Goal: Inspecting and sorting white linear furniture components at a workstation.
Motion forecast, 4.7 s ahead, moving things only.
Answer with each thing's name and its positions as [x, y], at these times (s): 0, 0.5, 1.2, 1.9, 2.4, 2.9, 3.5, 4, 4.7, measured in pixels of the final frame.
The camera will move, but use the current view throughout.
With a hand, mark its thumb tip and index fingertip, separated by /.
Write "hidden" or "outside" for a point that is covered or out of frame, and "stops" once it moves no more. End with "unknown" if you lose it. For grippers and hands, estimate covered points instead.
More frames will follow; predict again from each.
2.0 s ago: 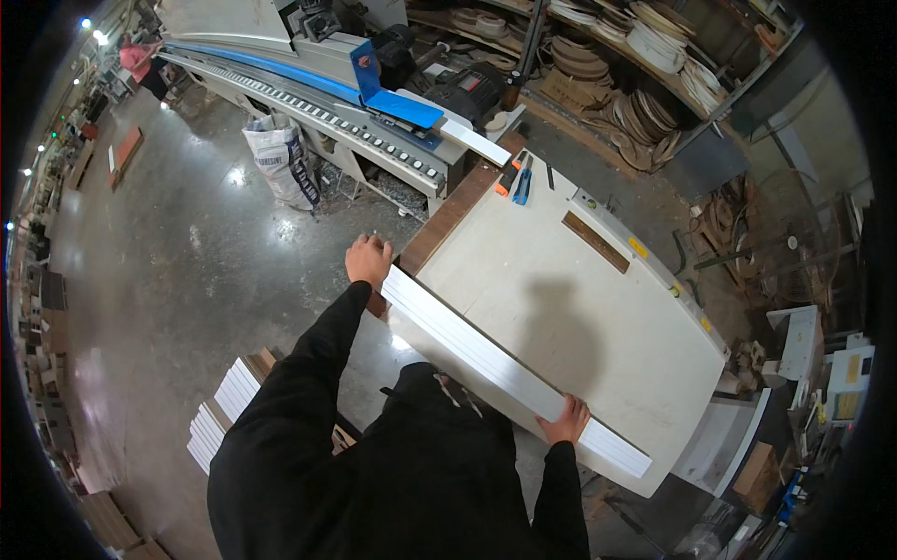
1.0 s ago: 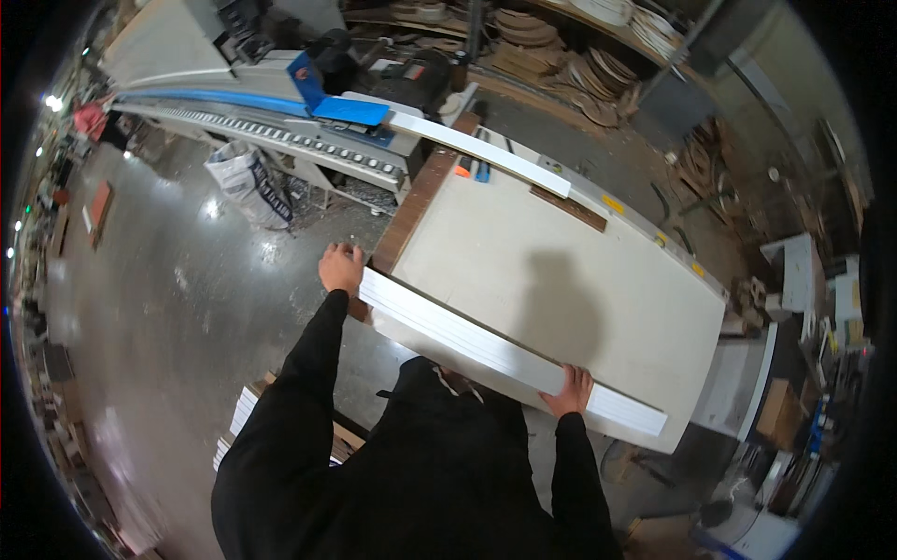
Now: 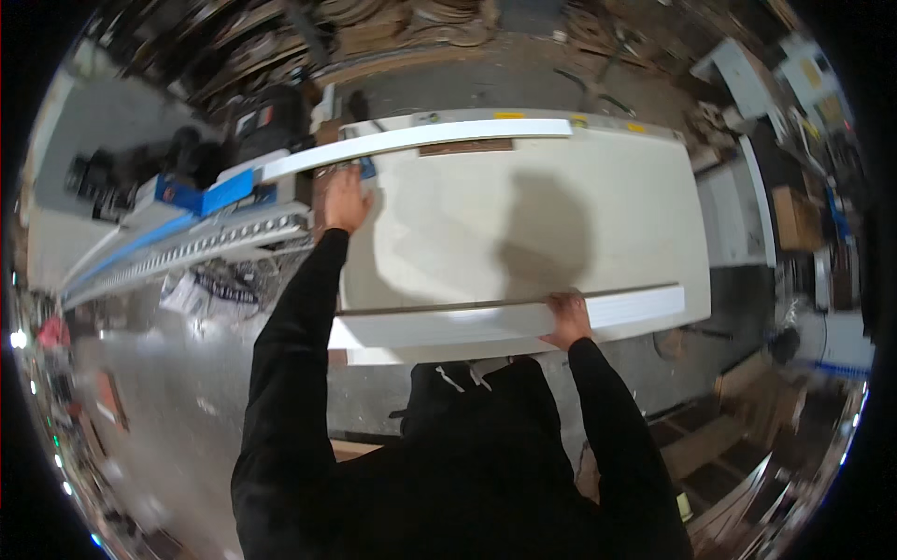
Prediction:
bundle of long white strips: [498, 323] [498, 323] [498, 323] [500, 312] [513, 303] [528, 306] [512, 318] [527, 332] [527, 332]
long white strip: [369, 144] [390, 152] [534, 296] [552, 300] [553, 295] hidden hidden hidden hidden
left hand: [370, 191]/[354, 167] [349, 174]/[351, 153] [492, 301]/[487, 295] [478, 299]/[468, 298] [480, 296]/[467, 289] [486, 293]/[471, 293] [501, 296]/[488, 294] stops
right hand: [541, 335]/[547, 300] [529, 334]/[534, 299] [529, 339]/[533, 288] [648, 283]/[677, 275] [653, 279]/[663, 271] [651, 279]/[663, 274] [656, 275]/[666, 269] [659, 272]/[669, 265] [662, 271]/[673, 266]

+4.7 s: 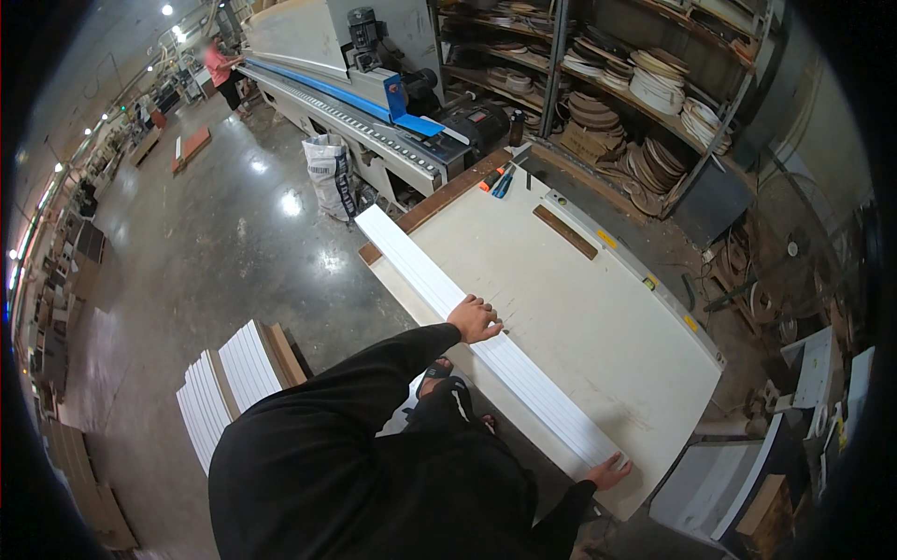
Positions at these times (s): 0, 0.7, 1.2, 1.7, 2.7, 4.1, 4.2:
left hand: [500, 326]/[491, 324] [500, 327]/[492, 323] [499, 327]/[490, 322] [499, 327]/[490, 322] [500, 328]/[491, 324] [496, 351]/[505, 327] [491, 348]/[501, 323]
right hand: [621, 451]/[633, 460] [623, 452]/[632, 458] [623, 451]/[632, 458] [621, 452]/[630, 459] [621, 453]/[629, 462] [498, 382]/[529, 357] [498, 382]/[530, 357]

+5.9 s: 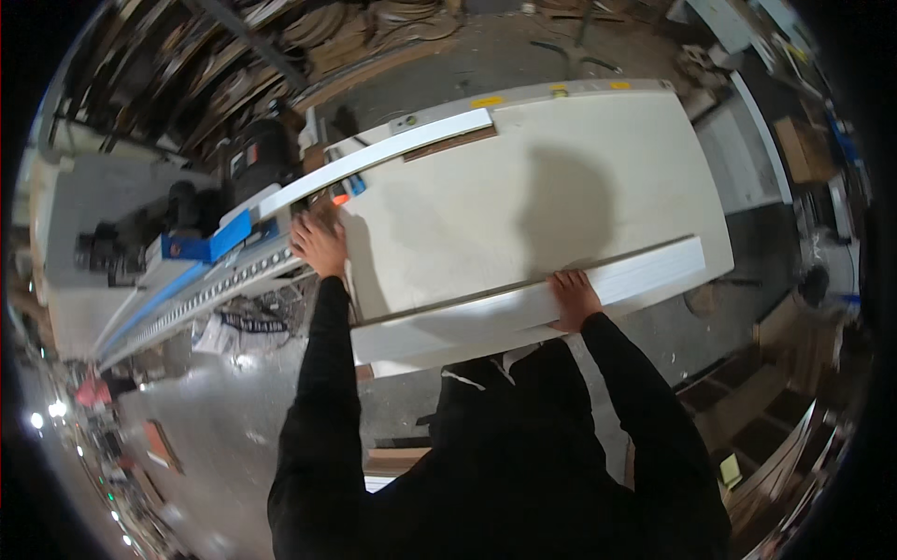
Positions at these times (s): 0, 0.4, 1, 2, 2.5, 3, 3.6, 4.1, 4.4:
bundle of long white strips: [512, 311] [512, 311] [512, 311] [512, 311] [524, 289] [521, 286] [518, 289] [510, 295] [498, 301]
long white strip: [329, 174] [343, 153] [508, 229] [557, 269] [568, 270] [564, 269] [561, 272] hidden hidden
left hand: [334, 226]/[300, 216] [300, 185]/[292, 164] [509, 245]/[492, 214] [512, 280]/[501, 283] [517, 278]/[496, 281] [503, 279]/[484, 273] [504, 282]/[488, 276] [514, 302]/[502, 288] [479, 359]/[472, 357]
right hand: [547, 322]/[550, 276] [524, 320]/[527, 273] [537, 323]/[537, 277] [600, 265]/[622, 237] [672, 238]/[682, 226] [673, 235]/[680, 225] [672, 237]/[681, 226] [550, 329]/[534, 262] [543, 322]/[520, 265]

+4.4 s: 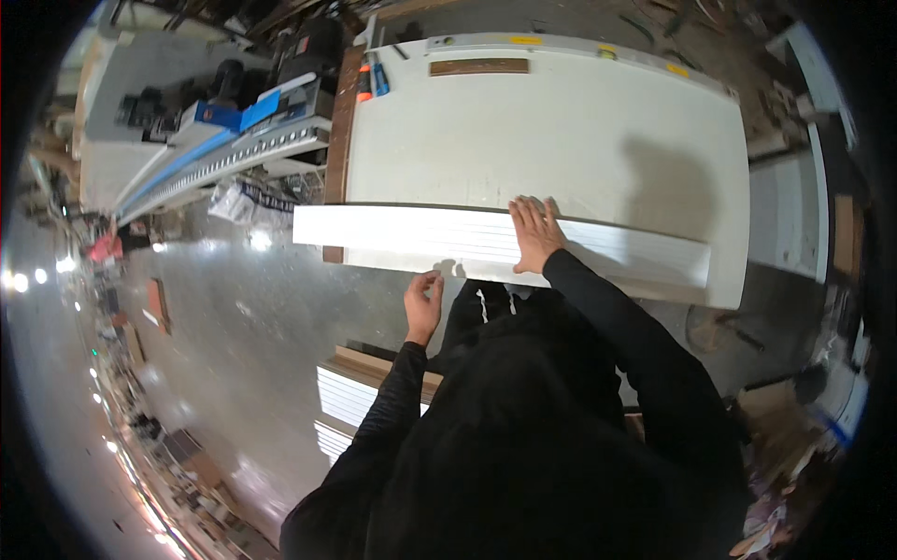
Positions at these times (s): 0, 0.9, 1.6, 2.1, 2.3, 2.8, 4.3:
bundle of long white strips: [493, 238] [495, 227] [456, 280] [374, 415] [371, 456] [396, 463] [388, 428]
left hand: [442, 278]/[439, 274] [496, 281]/[492, 250] [496, 304]/[496, 274] [394, 414]/[389, 395] [379, 460]/[374, 440] [400, 483]/[401, 470] [418, 446]/[423, 432]
right hand: [519, 269]/[516, 203] [538, 259]/[528, 211] [521, 319]/[499, 290] [404, 435]/[384, 399] [407, 431]/[391, 398] [315, 352]/[323, 338] [313, 401]/[318, 391]

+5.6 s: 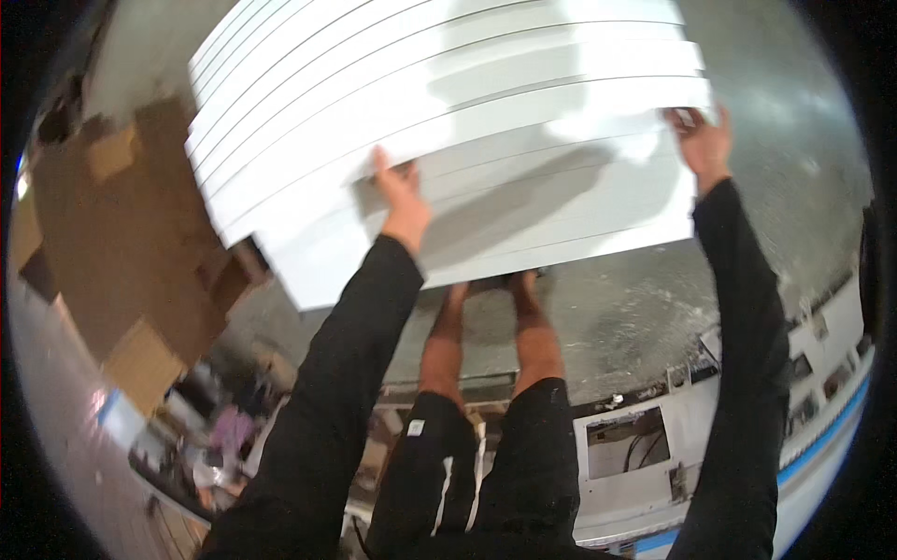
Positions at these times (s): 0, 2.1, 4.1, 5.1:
long white strip: outside outside outside [412, 549]
left hand: [386, 147]/[397, 145] [345, 306]/[342, 295] [458, 530]/[462, 530] [445, 518]/[451, 515]
right hand: [722, 107]/[689, 101] [452, 481]/[458, 473] [310, 364]/[317, 360] [383, 491]/[381, 488]

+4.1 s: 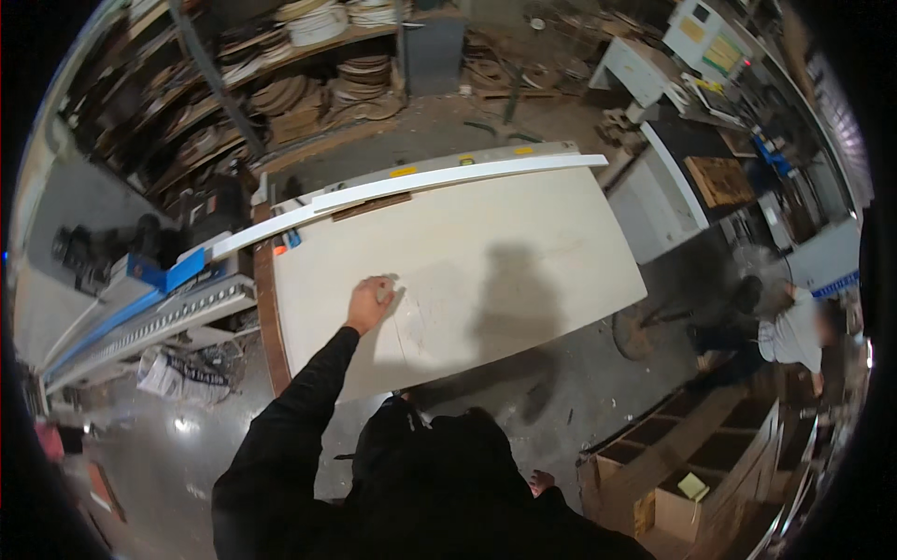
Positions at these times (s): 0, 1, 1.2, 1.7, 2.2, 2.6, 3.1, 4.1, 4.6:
long white strip: [455, 174] [479, 240] [430, 296] [387, 338] [427, 326] [427, 326] [427, 326] [439, 322] [429, 324]
long white strip: [273, 227] [273, 227] [273, 227] [273, 227] [298, 218] [373, 251] [426, 304] [448, 313] [434, 317]
left hand: [393, 293]/[388, 283] [416, 308]/[413, 283] [356, 363]/[354, 341] [295, 370]/[289, 358] [262, 247]/[252, 224] [346, 282]/[345, 262] [381, 319]/[378, 312] [376, 349]/[369, 333] [384, 345]/[372, 331]
right hand: [527, 484]/[525, 477] [497, 377]/[502, 368] [466, 308]/[465, 280] [458, 314]/[449, 305] [445, 323]/[441, 307] [441, 318]/[437, 285] [433, 320]/[431, 282] [564, 271]/[587, 256] [563, 268]/[585, 256]

